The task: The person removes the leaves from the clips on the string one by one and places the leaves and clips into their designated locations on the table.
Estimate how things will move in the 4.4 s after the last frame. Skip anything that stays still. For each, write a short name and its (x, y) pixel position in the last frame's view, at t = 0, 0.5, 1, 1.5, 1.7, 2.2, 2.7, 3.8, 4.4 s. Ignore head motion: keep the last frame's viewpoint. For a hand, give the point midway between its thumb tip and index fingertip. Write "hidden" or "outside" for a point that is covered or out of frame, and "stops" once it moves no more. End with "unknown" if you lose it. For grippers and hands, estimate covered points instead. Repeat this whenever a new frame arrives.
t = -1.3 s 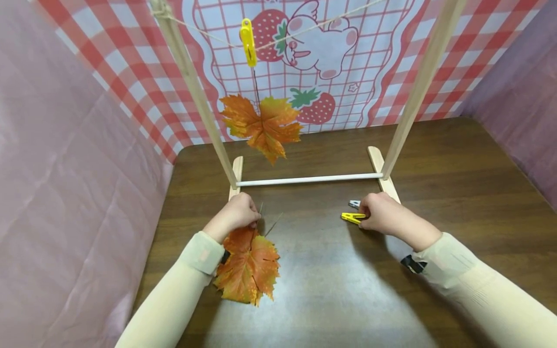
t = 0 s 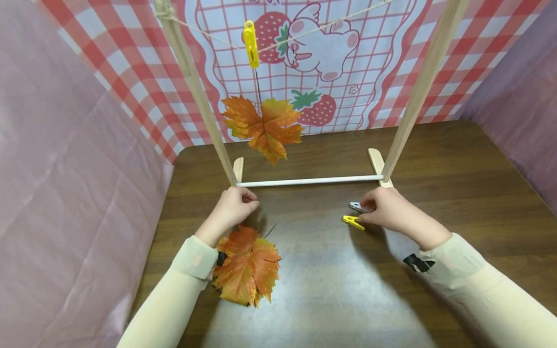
left hand: (262, 201) (262, 193) (259, 186) (263, 183) (263, 183) (262, 178) (263, 174) (262, 154) (258, 142)
right hand: (364, 214) (361, 200) (359, 188) (355, 183) (353, 181) (349, 174) (344, 167) (329, 142) (322, 127)

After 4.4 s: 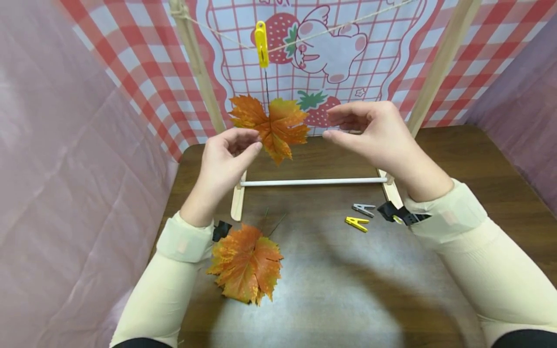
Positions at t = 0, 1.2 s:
left hand: (265, 141) (260, 115)
right hand: (329, 128) (307, 80)

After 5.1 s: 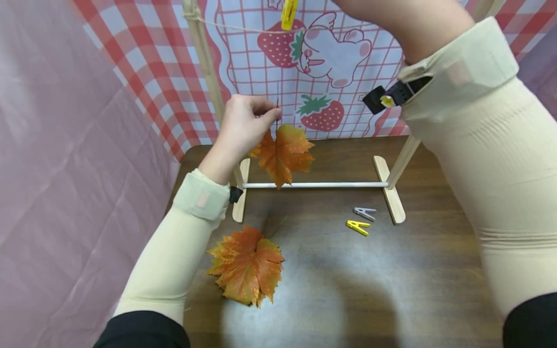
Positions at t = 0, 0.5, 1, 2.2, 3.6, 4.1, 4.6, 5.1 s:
orange maple leaf: hidden (275, 164) (270, 174) (266, 195) (259, 226) (259, 240) (260, 254) (262, 263)
yellow clothespin: hidden hidden hidden (347, 138) (347, 185) (346, 198) (346, 208) (347, 217)

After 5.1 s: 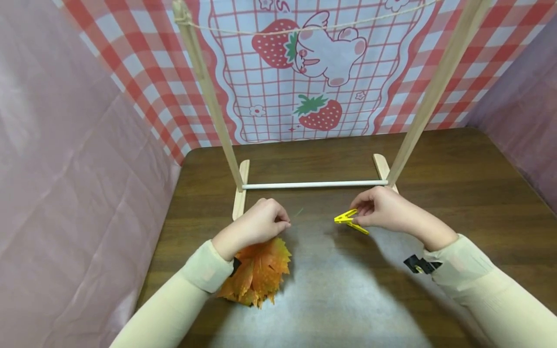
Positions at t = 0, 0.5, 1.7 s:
yellow clothespin: (346, 217) (346, 224) (352, 233)
left hand: (295, 225) (298, 232) (300, 240)
right hand: (357, 217) (357, 222) (363, 234)

